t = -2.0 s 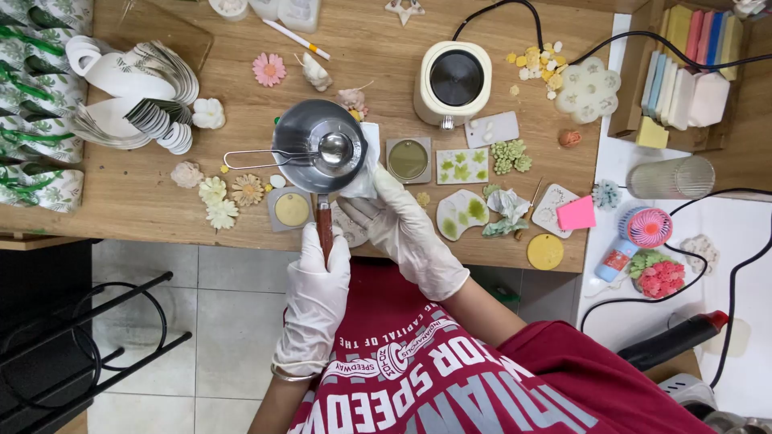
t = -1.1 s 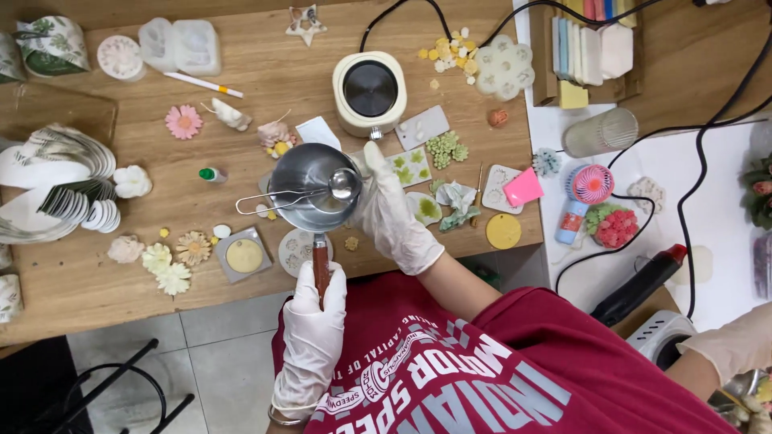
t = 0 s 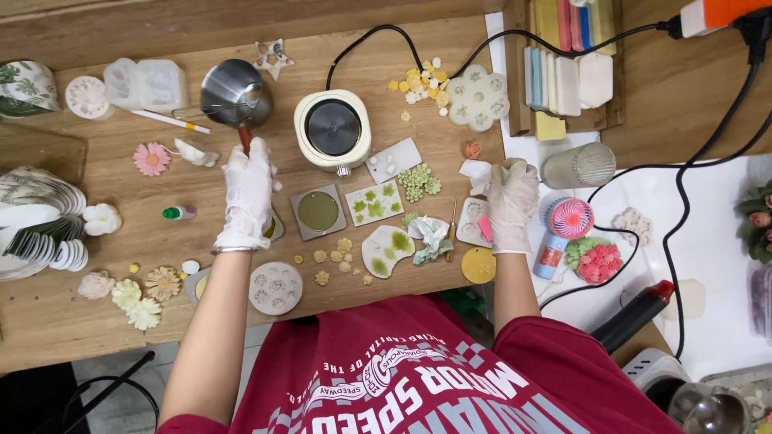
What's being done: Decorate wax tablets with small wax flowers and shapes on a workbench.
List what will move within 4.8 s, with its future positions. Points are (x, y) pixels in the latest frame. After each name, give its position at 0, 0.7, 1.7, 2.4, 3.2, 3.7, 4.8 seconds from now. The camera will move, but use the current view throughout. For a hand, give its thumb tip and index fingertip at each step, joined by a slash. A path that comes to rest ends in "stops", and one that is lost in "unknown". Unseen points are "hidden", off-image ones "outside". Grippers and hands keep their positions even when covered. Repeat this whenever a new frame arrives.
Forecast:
steel saucepan with wooden handle and spoon: (236, 95) (217, 93) (209, 107) stops
white paper tissue: (476, 176) (478, 183) (521, 137) stops
left hand: (257, 140)/(267, 151) (267, 130)/(260, 142) (175, 322)/(124, 307) (92, 400)/(20, 331) outside/(261, 416) outside (185, 379)/(178, 363)
right hand: (495, 167)/(506, 163) (507, 176)/(509, 168) (415, 252)/(418, 239) outside (223, 405)/(243, 329) outside/(314, 349) (351, 293)/(332, 283)

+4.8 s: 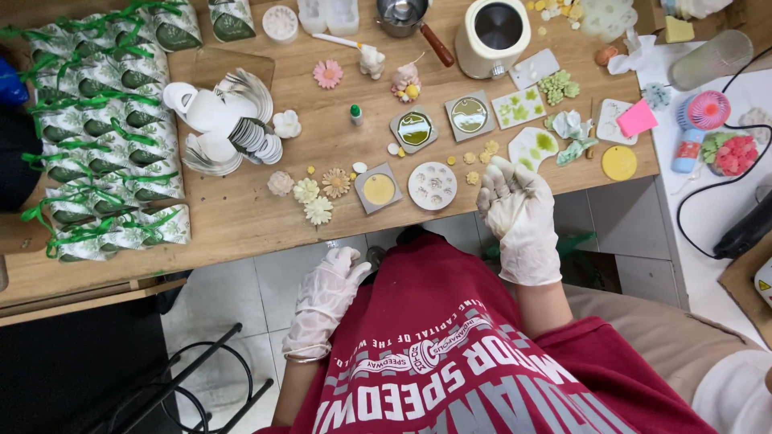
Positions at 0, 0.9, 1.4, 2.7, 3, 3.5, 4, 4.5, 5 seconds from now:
gray square silicone mold: (378, 189) (384, 175) (431, 130) (407, 146) (404, 144) (401, 141) (394, 141) stops
pale yellow round wax tablet: (379, 189) (385, 175) (435, 131) (409, 146) (406, 145) (402, 144) (397, 151) stops
left hand: (367, 267)/(353, 258) (374, 190)/(368, 199) (408, 161)/(403, 168) (388, 162)/(380, 150) (384, 161)/(391, 152) (378, 155)/(389, 154) (371, 154)/(384, 146) (375, 153)/(389, 147) (377, 156)/(390, 149)
right hand: (522, 171)/(503, 163) (460, 134)/(445, 144) (448, 128)/(442, 137) (430, 154)/(425, 144) (429, 141)/(420, 142) (421, 134)/(414, 132) (417, 140)/(407, 132) (413, 144)/(409, 133) (411, 144)/(408, 134)

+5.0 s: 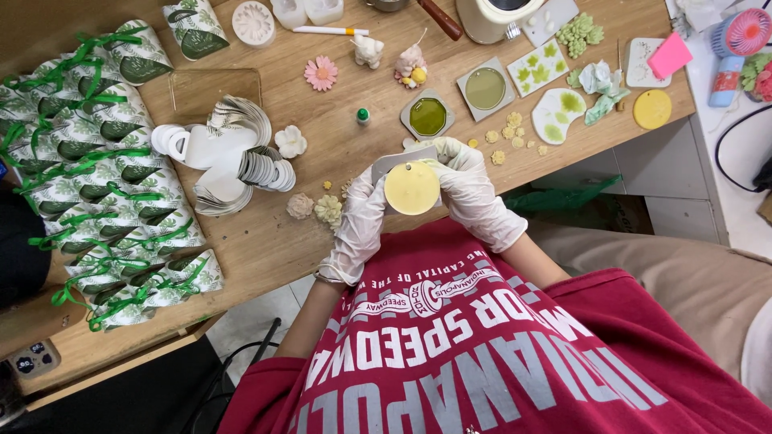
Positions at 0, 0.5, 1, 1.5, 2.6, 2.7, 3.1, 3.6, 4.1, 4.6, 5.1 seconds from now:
gray square silicone mold: (404, 170) (402, 172) (400, 175) (376, 164) (346, 134) stops
pale yellow round wax tablet: (413, 188) (410, 189) (408, 189) (401, 177) (431, 173) (424, 175) (429, 196) (447, 171) (451, 188) (430, 191) (422, 197)
left hand: (386, 178)/(399, 166) (386, 178)/(401, 168) (386, 178)/(398, 166) (369, 167)/(362, 180) (417, 170)/(424, 158) (410, 172)/(415, 161) (422, 193)/(422, 179) (437, 182)/(428, 156) (438, 204)/(434, 168) (419, 198)/(415, 167) (411, 196)/(417, 172)
right hand: (423, 163)/(417, 150) (420, 166)/(416, 155) (417, 162)/(413, 158) (413, 176)/(409, 172) (439, 180)/(454, 148) (454, 173)/(467, 133) (446, 179)/(447, 173) (468, 186)/(463, 167) (459, 198)/(465, 186) (477, 187)/(459, 180) (446, 195)/(439, 192)

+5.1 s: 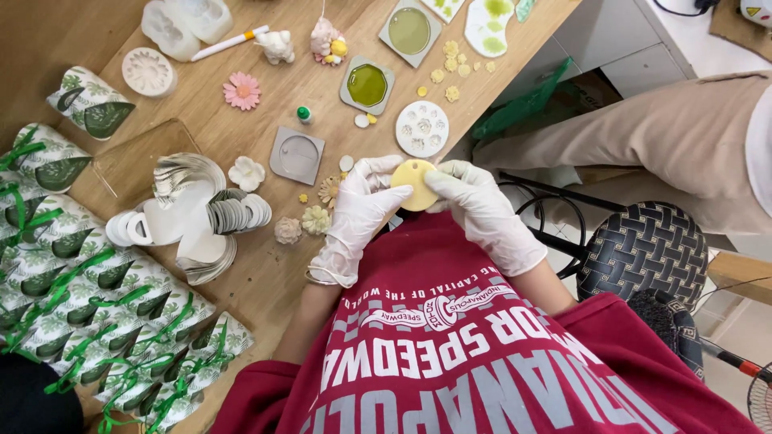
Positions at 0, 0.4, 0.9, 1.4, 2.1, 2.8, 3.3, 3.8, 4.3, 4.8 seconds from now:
pale yellow round wax tablet: (416, 184) (476, 80) outside (509, 5) outside outside stops
left hand: (405, 189)/(397, 163) (411, 157)/(392, 129) (508, 64)/(429, 13) (561, 9)/outside (495, 55)/(455, 24) (473, 41)/(448, 25) (467, 43)/(449, 39) (464, 49)/(451, 47) (459, 50)/(442, 41) (468, 71)/(448, 62)
right hand: (439, 172)/(430, 172) (500, 66)/(490, 72) outside outside outside outside outside outside outside (463, 62)/(448, 50)

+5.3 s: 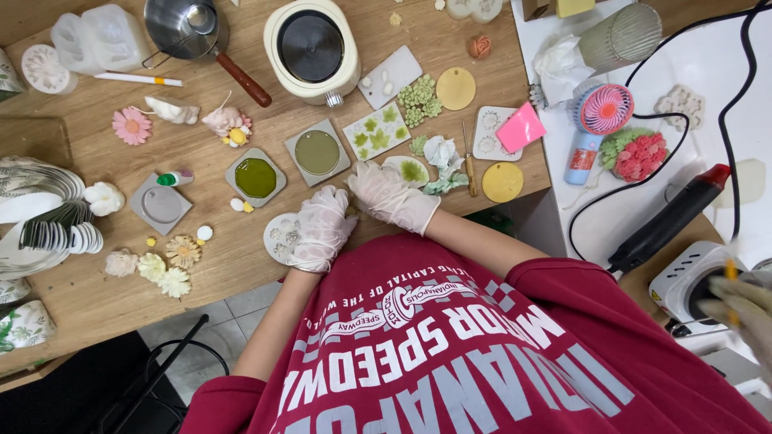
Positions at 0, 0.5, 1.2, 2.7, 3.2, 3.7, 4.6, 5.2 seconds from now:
small pale yellow wax flower: hidden (361, 190) (484, 85) (462, 67) stops
small pale yellow wax flower: hidden (340, 206) (309, 209) (348, 207) (351, 203) (352, 204) (357, 202) (374, 181)
small golden yellow wax flower: hidden hidden hidden hidden outside (424, 16) (446, 69) (452, 69)
left hand: (354, 219)/(343, 202) (349, 212)/(340, 201) (314, 218)/(312, 200) (359, 212)/(347, 198) (363, 209)/(351, 194) (363, 208)/(351, 195) (368, 208)/(357, 194) (384, 189)/(375, 171)
right hand: (359, 198)/(358, 185) (357, 198)/(354, 186) (472, 89)/(487, 73) outside outside (431, 27)/(427, 5) (455, 76)/(437, 62) (462, 47)/(453, 29)

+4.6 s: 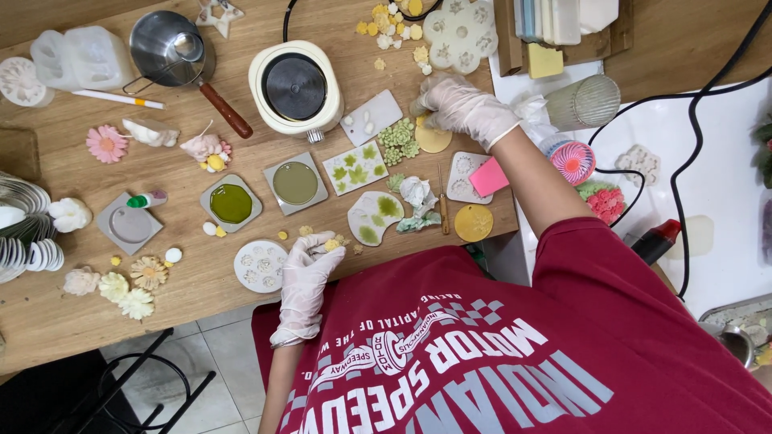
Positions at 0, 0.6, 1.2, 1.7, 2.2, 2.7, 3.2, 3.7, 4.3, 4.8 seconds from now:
small pale yellow wax flower: (332, 245) (348, 226) (362, 221) (397, 190) (430, 144) (434, 136) (424, 132) stops
left hand: (341, 252)/(332, 237) (357, 236)/(349, 217) (370, 231)/(362, 214) (404, 204)/(400, 180) (396, 199)/(384, 164) (341, 242)/(334, 225) (275, 248)/(266, 229) (309, 237)/(294, 221) (327, 248)/(307, 236) (324, 254)/(308, 246)
right hand: (429, 128)/(413, 114) (436, 106)/(427, 88) (433, 128)/(433, 106) (428, 169)/(419, 165) (438, 147)/(436, 141) (433, 138)/(436, 130) (429, 133)/(428, 126) (436, 132)/(438, 124) (456, 141)/(461, 131) (425, 26)/(434, 7)

